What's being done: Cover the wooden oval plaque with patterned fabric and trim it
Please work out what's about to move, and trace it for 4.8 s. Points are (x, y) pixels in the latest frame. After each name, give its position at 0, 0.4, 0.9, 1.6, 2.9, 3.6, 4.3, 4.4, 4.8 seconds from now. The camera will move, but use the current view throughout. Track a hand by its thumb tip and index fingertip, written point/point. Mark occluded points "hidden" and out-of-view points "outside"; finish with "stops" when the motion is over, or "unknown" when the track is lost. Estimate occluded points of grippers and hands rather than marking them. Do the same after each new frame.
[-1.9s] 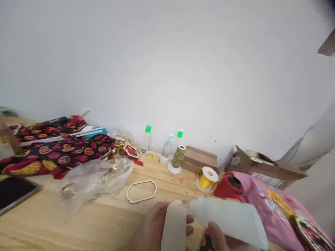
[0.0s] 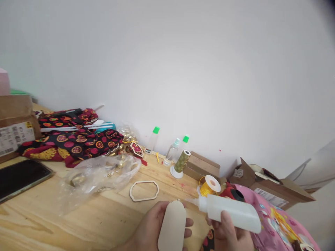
wooden oval plaque: (172, 228) (172, 226) (173, 219) (174, 225) (175, 223) (175, 222) (173, 216) (173, 216) (172, 219)
translucent white glue bottle: (229, 213) (223, 204) (221, 205) (218, 206) (218, 207) (227, 202) (230, 218) (230, 214) (219, 200)
left hand: (175, 200)/(185, 204) (174, 196)/(184, 201) (172, 195)/(182, 196) (174, 199)/(186, 201) (174, 199)/(185, 200) (173, 198)/(186, 202) (169, 192)/(183, 198) (169, 191)/(182, 198) (173, 194)/(181, 200)
right hand: (220, 208)/(223, 207) (210, 199)/(216, 190) unknown

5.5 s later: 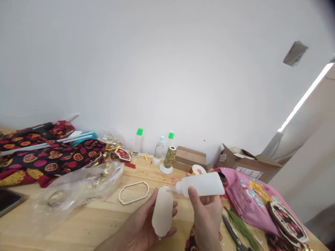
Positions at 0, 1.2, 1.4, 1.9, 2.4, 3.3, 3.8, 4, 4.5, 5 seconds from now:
wooden oval plaque: (163, 211) (156, 204) (156, 203) (162, 206) (163, 210) (164, 212) (164, 212) (164, 212) (162, 210) (160, 208)
translucent white glue bottle: (202, 185) (195, 181) (198, 182) (197, 183) (204, 182) (205, 185) (205, 185) (205, 185) (207, 182) (205, 182)
left hand: (160, 191)/(172, 195) (155, 192)/(160, 186) (156, 194)/(161, 188) (165, 197)/(166, 192) (166, 198)/(167, 194) (166, 199)/(170, 198) (166, 201)/(171, 200) (166, 200)/(172, 199) (164, 198)/(168, 197) (162, 195)/(166, 191)
right hand: (190, 185)/(202, 173) (186, 184)/(192, 176) (194, 178)/(195, 175) (182, 188)/(192, 175) (191, 184)/(200, 179) (191, 186)/(200, 181) (191, 186)/(200, 182) (190, 187)/(200, 182) (196, 182)/(203, 177) (199, 181)/(202, 169)

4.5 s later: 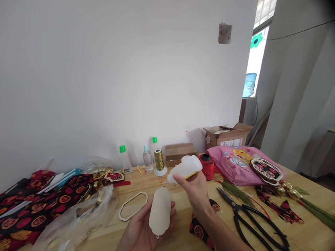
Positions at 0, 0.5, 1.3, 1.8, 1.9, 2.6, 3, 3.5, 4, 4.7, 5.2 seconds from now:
translucent white glue bottle: (185, 169) (186, 170) (184, 173) (183, 175) (183, 175) (183, 176) (184, 175) (187, 169) (181, 174) (187, 171) (180, 171)
left hand: (158, 200)/(165, 197) (155, 198)/(162, 193) (155, 199)/(163, 196) (157, 199)/(166, 196) (157, 199)/(167, 197) (158, 201)/(169, 197) (159, 200)/(169, 197) (154, 198)/(163, 194) (162, 205)/(159, 192) (161, 206)/(156, 191) (164, 209)/(159, 192)
right hand: (175, 174)/(182, 167) (179, 172)/(182, 160) (172, 178)/(177, 172) (170, 181)/(176, 175) (170, 182)/(176, 175) (170, 184)/(176, 178) (170, 182)/(177, 176) (182, 168)/(181, 162) (169, 181)/(174, 173) (182, 169)/(182, 163) (172, 176)/(177, 171)

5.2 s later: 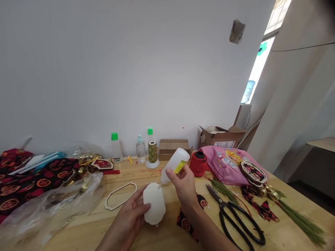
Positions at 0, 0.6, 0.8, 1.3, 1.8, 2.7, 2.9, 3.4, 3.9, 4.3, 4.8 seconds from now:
wooden oval plaque: (154, 204) (158, 209) (159, 213) (160, 215) (159, 215) (160, 214) (160, 215) (161, 215) (155, 206) (154, 206) (152, 203)
translucent white glue bottle: (175, 165) (178, 168) (177, 169) (177, 169) (176, 171) (176, 170) (176, 171) (175, 172) (179, 167) (176, 173) (180, 173)
left hand: (154, 200)/(150, 183) (157, 204)/(156, 187) (160, 207)/(159, 190) (158, 209)/(159, 190) (158, 210)/(159, 188) (158, 208)/(158, 188) (159, 210)/(160, 188) (160, 212)/(161, 190) (156, 204)/(156, 187) (154, 205)/(156, 187) (152, 201)/(152, 184)
right hand: (167, 169)/(171, 165) (167, 174)/(170, 172) (165, 177)/(170, 174) (166, 177)/(171, 174) (164, 179)/(169, 174) (164, 180)/(169, 173) (164, 181)/(168, 173) (164, 181)/(170, 172) (171, 169)/(177, 156) (160, 182)/(170, 161) (165, 179)/(172, 171)

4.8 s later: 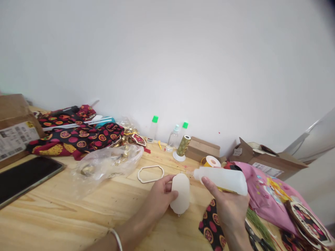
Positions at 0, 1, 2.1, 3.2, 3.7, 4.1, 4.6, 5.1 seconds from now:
translucent white glue bottle: (221, 179) (216, 181) (212, 184) (216, 183) (215, 185) (215, 184) (210, 190) (212, 190)
left hand: (182, 192)/(181, 175) (182, 193)/(184, 174) (184, 194)/(187, 177) (182, 193)/(188, 175) stops
right hand: (203, 178)/(211, 172) (199, 178)/(207, 176) (193, 184)/(203, 175) (199, 180)/(209, 174) (197, 184)/(206, 176) (198, 182)/(207, 173) (190, 190)/(202, 178) (192, 188)/(205, 176)

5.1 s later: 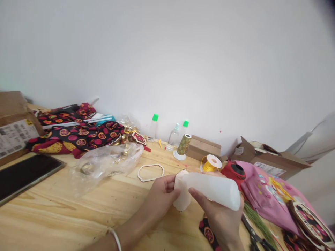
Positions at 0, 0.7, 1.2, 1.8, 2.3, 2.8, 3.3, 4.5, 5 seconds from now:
wooden oval plaque: (182, 191) (183, 191) (183, 190) (181, 187) (182, 185) (179, 179) (180, 180) (176, 179) (176, 178)
translucent white glue bottle: (214, 189) (217, 188) (223, 182) (224, 181) (227, 181) (227, 180) (231, 181) (223, 186) (225, 185)
left hand: (184, 190)/(191, 175) (185, 190)/(190, 175) (184, 190)/(188, 174) (182, 185)/(184, 171) (181, 180)/(184, 169) (175, 171)/(185, 170) (175, 171)/(185, 170) (172, 169)/(182, 169) (172, 167)/(183, 168)
right hand: (193, 188)/(206, 175) (199, 183)/(210, 175) (204, 179)/(214, 174) (205, 178)/(213, 174) (207, 177)/(215, 171) (208, 178)/(216, 173) (212, 178)/(219, 173) (205, 183)/(213, 175) (204, 185)/(213, 182)

